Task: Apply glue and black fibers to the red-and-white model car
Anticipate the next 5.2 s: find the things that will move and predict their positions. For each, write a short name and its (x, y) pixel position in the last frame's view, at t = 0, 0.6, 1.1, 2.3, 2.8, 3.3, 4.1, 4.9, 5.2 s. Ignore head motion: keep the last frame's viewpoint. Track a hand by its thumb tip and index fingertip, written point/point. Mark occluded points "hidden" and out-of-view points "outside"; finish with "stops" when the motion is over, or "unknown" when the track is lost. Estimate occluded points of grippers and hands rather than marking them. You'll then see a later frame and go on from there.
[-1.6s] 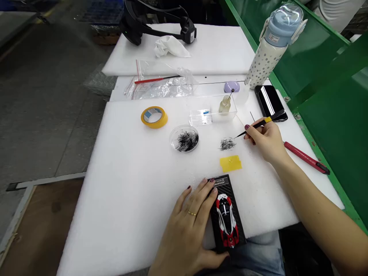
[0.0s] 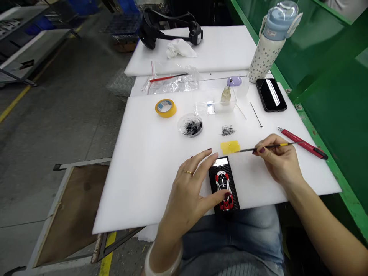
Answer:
red-and-white model car on black base: (224, 188) (224, 187) (225, 187) (225, 180) stops
black tweezers with yellow band: (266, 147) (261, 141) (265, 141) (252, 165) stops
left hand: (229, 187)/(220, 154) (223, 213)/(218, 169) (228, 217)/(217, 170) (233, 211)/(213, 163) (218, 193)/(214, 164) (213, 189)/(215, 163) (226, 202)/(214, 163) (232, 209)/(214, 162) (220, 195)/(213, 163)
right hand: (256, 148)/(260, 149) (239, 141)/(249, 143) (248, 143)/(255, 143) (247, 164)/(251, 167) stops

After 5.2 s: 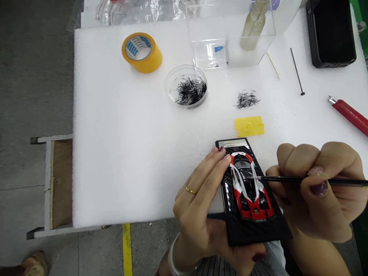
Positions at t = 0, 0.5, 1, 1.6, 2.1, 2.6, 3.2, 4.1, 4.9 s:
red-and-white model car on black base: (250, 188) (250, 188) (256, 191) (291, 231) (296, 244) (278, 224) (263, 215) (250, 192) hidden
black tweezers with yellow band: (321, 180) (327, 178) (318, 246) outside outside outside (367, 214) (351, 229) hidden
left hand: (243, 216)/(231, 158) (270, 258)/(230, 159) (265, 220)/(238, 178) outside/(226, 166) unknown
right hand: (304, 173)/(321, 183) (325, 171)/(329, 176) (260, 216)/(291, 224) (312, 234)/(353, 221) (366, 236)/outside (365, 207)/(363, 202) (334, 189)/(319, 186) (302, 215)/(312, 199) unknown

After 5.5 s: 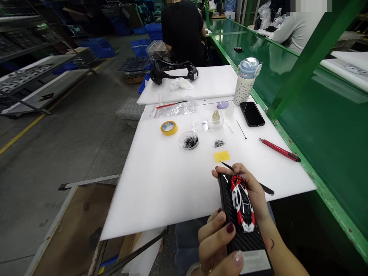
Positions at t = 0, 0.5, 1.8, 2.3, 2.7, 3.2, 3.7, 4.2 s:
red-and-white model car on black base: (242, 213) (214, 180) (159, 145) (175, 149) (209, 171) (212, 189) (217, 200) (222, 203)
black tweezers with yellow band: (248, 178) (256, 184) (241, 188) (242, 187) (252, 168) (265, 206) (263, 229) (269, 233)
left hand: (257, 239)/(237, 260) (198, 187)/(183, 163) (120, 148)/(126, 148) (142, 161)/(136, 156) (190, 174)/(180, 156) (178, 188)/(182, 154) (185, 168)/(209, 143) (188, 173)/(217, 145)
right hand: (235, 174)/(237, 174) (240, 170)/(240, 175) (225, 179)/(224, 185) (228, 179)/(229, 184) (225, 172)/(239, 164) (228, 200)/(252, 213) (203, 225)/(236, 234) (211, 224)/(234, 219)

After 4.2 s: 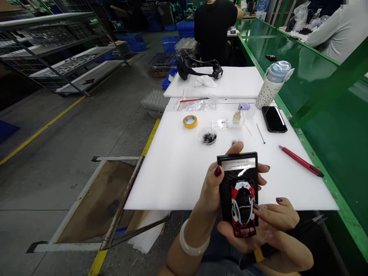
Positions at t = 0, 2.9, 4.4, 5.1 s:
red-and-white model car on black base: (241, 199) (201, 187) (226, 184) (227, 185)
black tweezers with yellow band: (285, 240) (329, 196) (263, 215) (263, 224)
left hand: (221, 164)/(244, 144) (195, 198)/(193, 176) (238, 192)/(222, 175) (243, 195)/(222, 175)
right hand: (222, 219)/(249, 218) (327, 186)/(294, 171) (240, 201)/(235, 192) (248, 208)/(240, 205)

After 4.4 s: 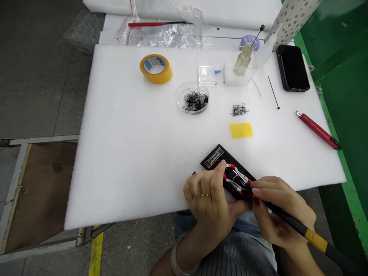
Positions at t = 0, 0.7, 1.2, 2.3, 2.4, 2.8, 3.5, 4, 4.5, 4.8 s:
black tweezers with yellow band: (300, 228) (288, 229) (327, 195) (316, 126) (316, 126) (316, 126) (316, 126) (310, 147) outside (303, 59)
ball-headed glue needle: (256, 37) (256, 37) (256, 37) (284, 144) (274, 158) (259, 166) (284, 17) (258, 37) stops
left hand: (253, 189)/(225, 163) (258, 190)/(225, 163) (246, 183)/(225, 163) (231, 203)/(229, 152) (231, 203)/(228, 152) (233, 201)/(228, 152) (228, 199)/(228, 153) (227, 197)/(229, 153) (227, 199)/(228, 153) (229, 201)/(229, 153)
right hand: (253, 197)/(251, 194) (264, 207)/(252, 201) (298, 169)/(291, 161) (341, 109)/(333, 133) (318, 125)/(315, 143) (278, 149)/(277, 163) outside/(306, 8) (294, 134)/(295, 117) (314, 91)/(285, 105) (260, 87)/(260, 93)

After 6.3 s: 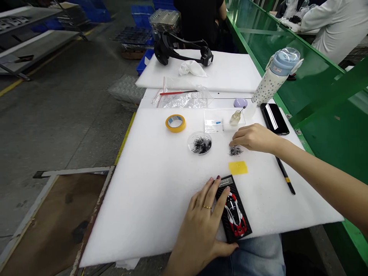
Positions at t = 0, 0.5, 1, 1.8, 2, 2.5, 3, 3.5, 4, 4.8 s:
left hand: (234, 245)/(229, 190) (232, 247)/(229, 190) (231, 248)/(229, 190) (235, 232)/(223, 188) (232, 224)/(223, 189) (225, 190)/(234, 187) (230, 195)/(238, 199) (238, 208)/(241, 219) (240, 207)/(245, 218) (233, 239)/(229, 191)

